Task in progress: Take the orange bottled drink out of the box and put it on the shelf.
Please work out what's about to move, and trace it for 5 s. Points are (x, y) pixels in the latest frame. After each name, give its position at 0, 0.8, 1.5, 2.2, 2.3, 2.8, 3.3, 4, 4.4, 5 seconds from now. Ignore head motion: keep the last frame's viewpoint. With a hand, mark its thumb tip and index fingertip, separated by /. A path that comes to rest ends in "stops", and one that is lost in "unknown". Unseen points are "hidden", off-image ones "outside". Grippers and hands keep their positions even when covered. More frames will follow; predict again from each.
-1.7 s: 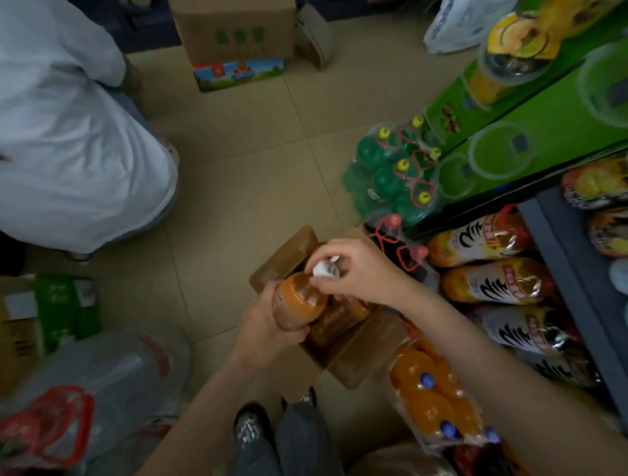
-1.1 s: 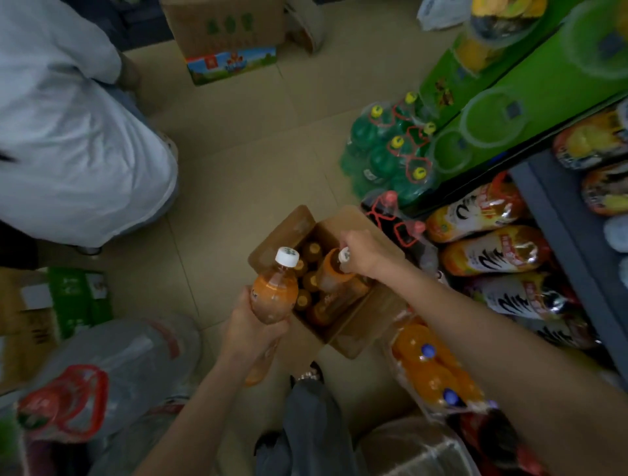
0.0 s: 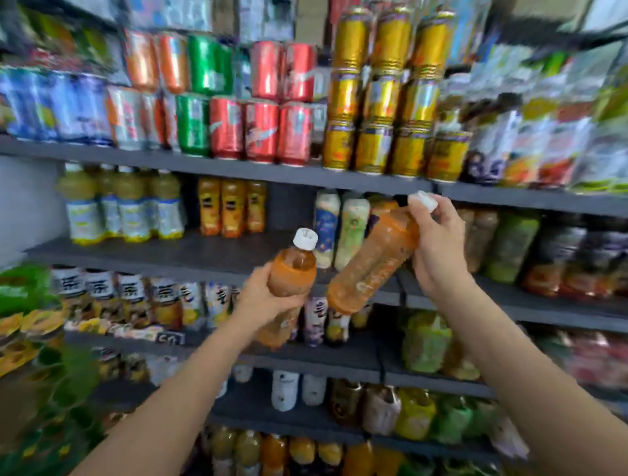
orange tea bottle with white cap: (286, 290) (473, 249) (466, 249) (474, 242) stops
orange tea bottle with white cap: (378, 257) (497, 252) (482, 241) (496, 234) (496, 234) hidden hidden hidden hidden hidden
left hand: (313, 300)/(291, 273) (479, 251)/(456, 230) (472, 260)/(449, 236) (473, 249)/(451, 247) (465, 248)/(452, 247) (290, 363)/(285, 345) outside unknown
right hand: (409, 196)/(410, 198) (482, 251)/(506, 216) (471, 252)/(491, 248) (470, 262)/(483, 246) (475, 259)/(486, 247) (326, 305)/(320, 289) outside outside outside outside

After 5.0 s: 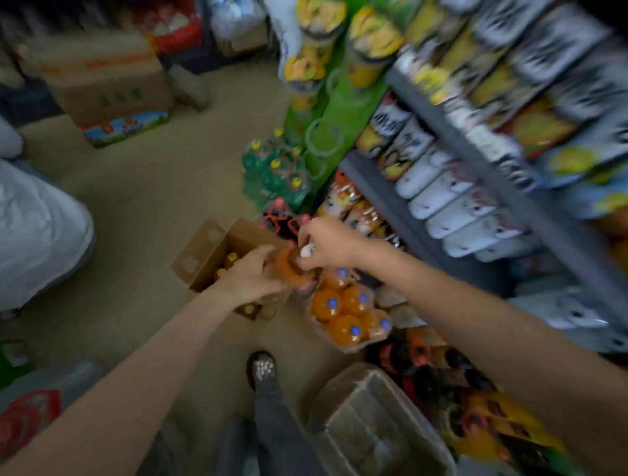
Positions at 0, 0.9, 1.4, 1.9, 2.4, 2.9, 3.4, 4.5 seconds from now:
orange juice bottle with yellow cap: hidden hidden hidden hidden hidden hidden (279, 309) (248, 283)

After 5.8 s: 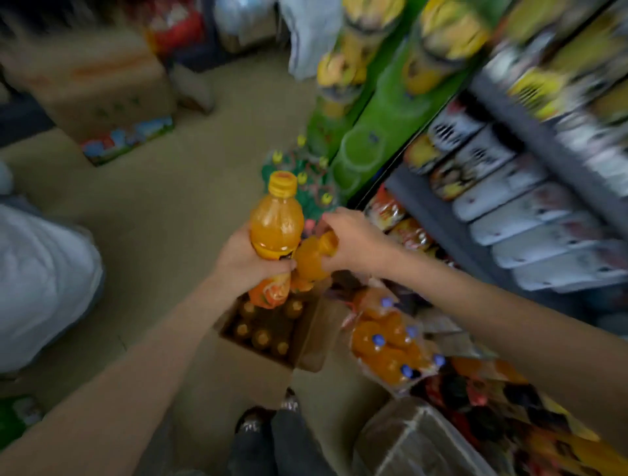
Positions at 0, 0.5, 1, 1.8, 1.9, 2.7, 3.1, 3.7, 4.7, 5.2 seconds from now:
orange juice bottle with yellow cap: (275, 240) hidden hidden hidden hidden outside stops
orange juice bottle with yellow cap: (312, 260) hidden hidden outside outside outside stops
orange juice bottle with yellow cap: (296, 303) (296, 303) (296, 303) (296, 303) (296, 303) (296, 303) (296, 303) (296, 303) (251, 300) (245, 307)
orange juice bottle with yellow cap: (279, 295) (279, 295) (279, 295) (279, 295) (279, 295) (279, 295) (279, 295) (279, 295) (279, 295) (276, 311)

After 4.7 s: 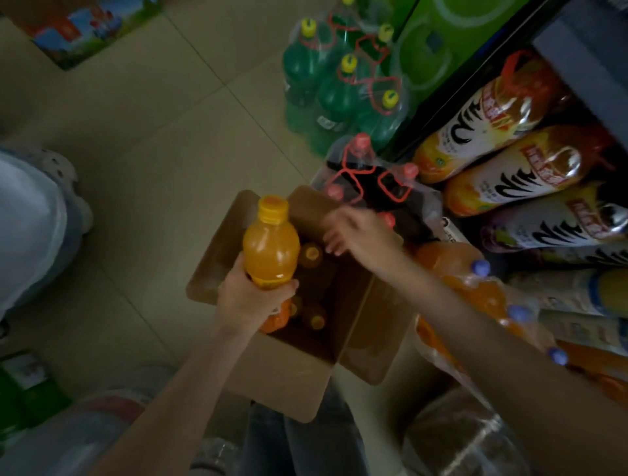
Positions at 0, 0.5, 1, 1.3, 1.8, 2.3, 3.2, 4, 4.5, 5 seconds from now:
orange juice bottle with yellow cap: (271, 263) (261, 273) hidden hidden hidden hidden hidden hidden hidden hidden
orange juice bottle with yellow cap: (310, 256) (306, 276) hidden hidden hidden hidden hidden hidden hidden hidden
left hand: (297, 280)/(268, 250) (286, 287)/(266, 263) unknown
right hand: (328, 217)/(318, 225) (309, 284)/(303, 261) unknown

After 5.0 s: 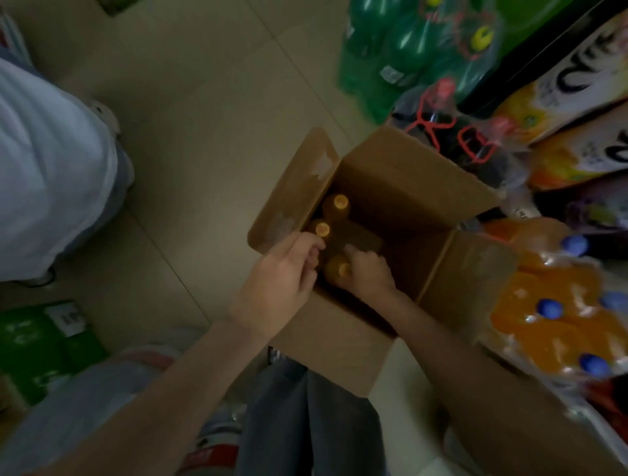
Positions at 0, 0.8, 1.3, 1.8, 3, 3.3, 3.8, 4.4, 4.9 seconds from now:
orange juice bottle with yellow cap: (339, 271) (243, 159) (384, 88) hidden hidden hidden hidden hidden hidden
orange juice bottle with yellow cap: (320, 233) (320, 232) (404, 229) hidden hidden hidden hidden hidden hidden
orange juice bottle with yellow cap: (457, 348) (457, 348) (457, 348) (457, 348) (457, 348) (457, 348) (457, 348) (358, 292) (360, 278)
left hand: (316, 264)/(327, 252) (283, 185)/(246, 153) (432, 145)/(372, 81) unknown
right hand: (337, 275)/(341, 257) (333, 254)/(311, 223) (420, 227)/(417, 183) unknown

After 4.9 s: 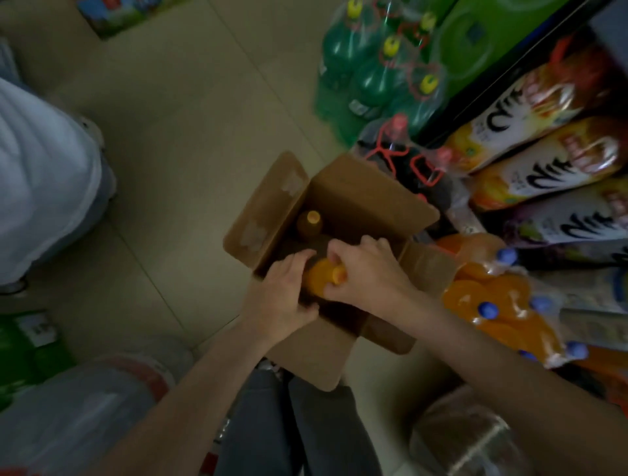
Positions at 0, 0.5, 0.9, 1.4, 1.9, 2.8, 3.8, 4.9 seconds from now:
orange juice bottle with yellow cap: (322, 278) (238, 187) (259, 193) hidden hidden hidden hidden hidden
left hand: (323, 303)/(318, 251) (271, 213)/(226, 173) (288, 215)/(249, 180) unknown
right hand: (315, 284)/(325, 264) (296, 275)/(293, 253) (297, 271)/(294, 251) unknown

